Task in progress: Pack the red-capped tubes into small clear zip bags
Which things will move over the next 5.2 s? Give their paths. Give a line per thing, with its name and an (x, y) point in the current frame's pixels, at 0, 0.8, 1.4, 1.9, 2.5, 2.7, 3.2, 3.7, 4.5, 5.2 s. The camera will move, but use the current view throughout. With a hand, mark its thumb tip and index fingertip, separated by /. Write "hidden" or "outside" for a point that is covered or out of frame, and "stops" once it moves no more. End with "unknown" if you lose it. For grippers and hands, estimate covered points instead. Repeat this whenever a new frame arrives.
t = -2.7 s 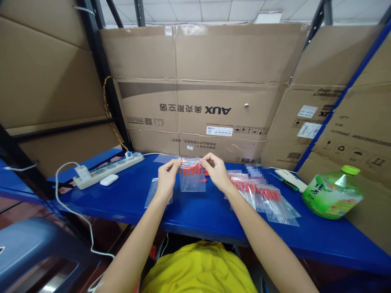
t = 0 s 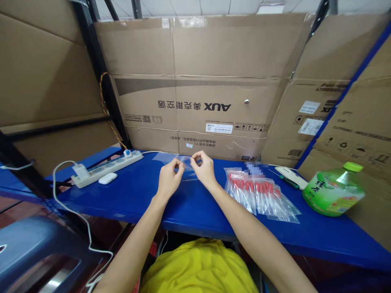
small clear zip bag: (186, 165) (179, 166) (170, 159) (167, 163) (160, 167) (154, 166) (156, 166) (165, 162) (161, 162) (154, 164)
thin red-capped tube: hidden hidden hidden hidden (198, 179) (190, 167) (175, 170) (174, 167) (161, 169) (155, 169)
thin red-capped tube: hidden hidden hidden hidden hidden hidden hidden hidden (203, 169) (192, 159)
left hand: (184, 164)/(183, 170) (172, 155)/(189, 160) (166, 155)/(164, 145) (167, 154)/(170, 149) (155, 159)/(155, 159) (146, 161)/(145, 162) (155, 159)/(151, 157) (173, 166)/(170, 148) (162, 161)/(155, 146) (153, 161)/(146, 154)
right hand: (191, 159)/(192, 159) (189, 166)/(184, 167) (187, 167)/(186, 165) (182, 170)/(184, 167) (205, 179)/(204, 178) (198, 171)/(195, 169) (180, 174)/(180, 173) (179, 170)/(178, 172) (213, 174)/(208, 167) (198, 159)/(199, 159)

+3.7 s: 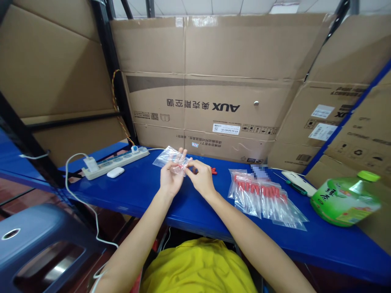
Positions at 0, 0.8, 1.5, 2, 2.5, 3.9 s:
small clear zip bag: (172, 160) (168, 159) (161, 161) (170, 160) (172, 159) (162, 164)
thin red-capped tube: (180, 165) (168, 166) (162, 166) hidden hidden hidden
thin red-capped tube: hidden (208, 168) (199, 158) (183, 166) (178, 168) hidden
left hand: (180, 164)/(177, 146) (169, 159)/(163, 143) (160, 158)/(153, 151) (177, 162)/(170, 145) (180, 164)/(175, 145) (162, 162)/(159, 155)
right hand: (185, 168)/(184, 170) (218, 174)/(213, 167) (205, 159)/(206, 158) (186, 168)/(187, 168) (185, 170)/(182, 170) (210, 157)/(208, 157)

